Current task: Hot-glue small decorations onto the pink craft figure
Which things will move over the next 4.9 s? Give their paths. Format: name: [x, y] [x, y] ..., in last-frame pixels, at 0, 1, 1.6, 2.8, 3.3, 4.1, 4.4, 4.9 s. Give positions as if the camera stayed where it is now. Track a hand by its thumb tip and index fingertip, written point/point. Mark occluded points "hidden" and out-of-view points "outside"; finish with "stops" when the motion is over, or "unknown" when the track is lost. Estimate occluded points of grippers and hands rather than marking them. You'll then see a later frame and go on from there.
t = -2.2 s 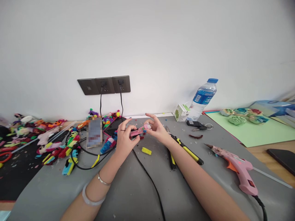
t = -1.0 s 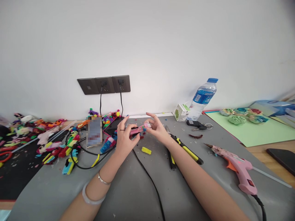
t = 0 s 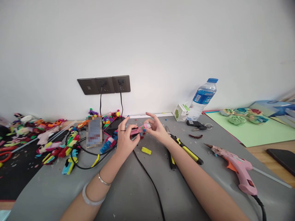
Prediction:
pink craft figure clip: [141, 129] [140, 129] [142, 126] [144, 128] [144, 129] [151, 121] [155, 127] [151, 133]
left hand: [137, 133]/[137, 128] [136, 133]/[137, 130] [132, 129]/[131, 129] [136, 130]/[140, 129] [138, 132]/[139, 133] [130, 125]/[128, 128] [131, 127]/[128, 127] [128, 125]/[128, 130]
right hand: [144, 128]/[146, 113] [144, 129]/[145, 113] [147, 124]/[149, 110] [149, 126]/[149, 110] [147, 128]/[146, 111] [156, 118]/[158, 108] [154, 119]/[154, 113] [149, 129]/[148, 115]

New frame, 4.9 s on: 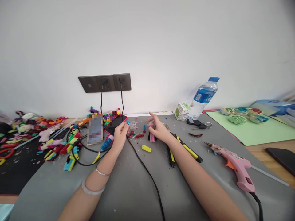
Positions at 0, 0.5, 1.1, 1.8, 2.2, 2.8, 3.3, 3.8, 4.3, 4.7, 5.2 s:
yellow fuzzy clip: [147, 149] [146, 148] [139, 132] [138, 128] [138, 129] [143, 131] [142, 130] [140, 128] [146, 146] [140, 143] [140, 143]
pink hot glue gun: [236, 163] [236, 163] [236, 163] [236, 163] [236, 163] [240, 164] [243, 164] [210, 144] [225, 142] [241, 149] [246, 153]
left hand: [129, 123]/[129, 128] [148, 150]/[148, 149] [140, 134]/[138, 132] [139, 129]/[138, 126] [139, 130]/[137, 126] [143, 134]/[140, 129] [142, 132]/[139, 129] [141, 132]/[139, 128] [145, 143]/[147, 143] [142, 130]/[147, 129] [154, 128]/[158, 126]
right hand: [150, 128]/[148, 113] [163, 112]/[161, 112] [143, 130]/[142, 130] [151, 125]/[151, 127] [156, 120]/[154, 120] unknown

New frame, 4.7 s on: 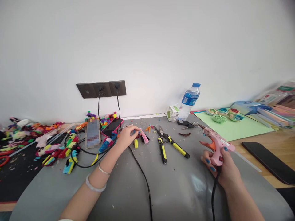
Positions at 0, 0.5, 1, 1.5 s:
pink hot glue gun: [217, 143] [220, 146] [191, 142] [164, 138]
small orange decoration: [148, 129] [149, 129] [143, 131] [138, 129]
left hand: [138, 132]/[142, 131] [149, 129]/[152, 128] [142, 129]/[143, 129] [136, 131]/[135, 130]

